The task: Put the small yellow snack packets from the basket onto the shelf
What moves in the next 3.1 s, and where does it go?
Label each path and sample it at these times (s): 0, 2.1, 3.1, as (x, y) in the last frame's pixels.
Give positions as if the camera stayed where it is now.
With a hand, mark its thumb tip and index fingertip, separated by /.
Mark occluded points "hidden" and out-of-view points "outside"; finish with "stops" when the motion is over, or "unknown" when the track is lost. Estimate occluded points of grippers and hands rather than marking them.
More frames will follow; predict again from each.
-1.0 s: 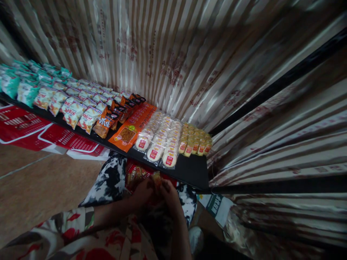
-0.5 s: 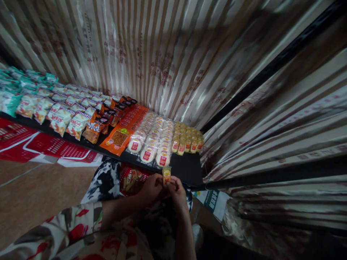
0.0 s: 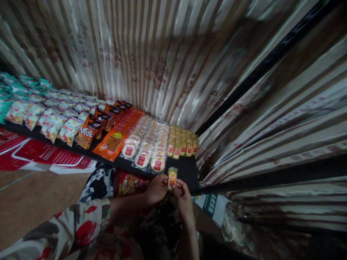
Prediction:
small yellow snack packet: (172, 178) (186, 157) (184, 152)
left hand: (166, 186)/(171, 184) (185, 163)/(184, 160) (184, 162)/(184, 161)

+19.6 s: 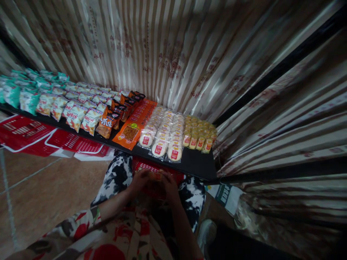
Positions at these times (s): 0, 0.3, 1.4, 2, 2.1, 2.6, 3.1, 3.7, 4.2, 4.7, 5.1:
small yellow snack packet: (156, 176) (158, 176) (176, 172) (190, 169) (195, 167) (209, 164) (216, 165) (221, 152) (219, 146) (215, 145) (215, 143)
left hand: (148, 179)/(151, 171) (153, 176)/(155, 168) (174, 168)/(180, 164) (188, 166)/(193, 160) (191, 165)/(196, 159) (199, 159)/(205, 155) (209, 158)/(215, 152) (205, 156)/(211, 150) stops

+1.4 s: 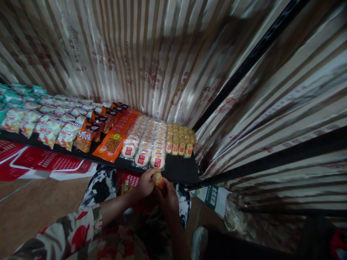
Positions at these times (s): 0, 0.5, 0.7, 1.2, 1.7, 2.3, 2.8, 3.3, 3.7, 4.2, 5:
small yellow snack packet: (158, 180) (172, 175) (177, 173) (189, 168) (196, 168) (199, 156) (197, 150) (195, 149) stops
left hand: (155, 177)/(161, 171) (169, 173)/(174, 166) (172, 172)/(177, 164) (180, 165)/(185, 160) (190, 162)/(195, 156) (187, 160)/(192, 154) stops
right hand: (157, 186)/(161, 178) (170, 182)/(175, 176) (174, 180)/(179, 174) (187, 171)/(192, 169) (193, 171)/(199, 170) (197, 159)/(204, 157) (196, 152)/(203, 151) (194, 151)/(198, 150) (194, 150)/(194, 150) (193, 152)/(192, 151) (195, 152)/(199, 148)

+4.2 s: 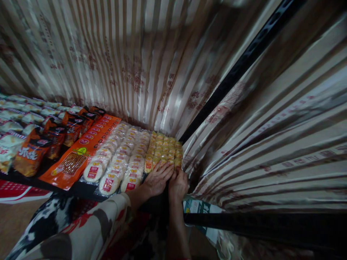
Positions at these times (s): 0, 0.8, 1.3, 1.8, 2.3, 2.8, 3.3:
right hand: (176, 171)/(176, 169) (179, 171)/(184, 165) (177, 170)/(180, 162) (175, 173)/(180, 165) (175, 176)/(179, 166) (174, 177)/(178, 167) (175, 177)/(176, 168)

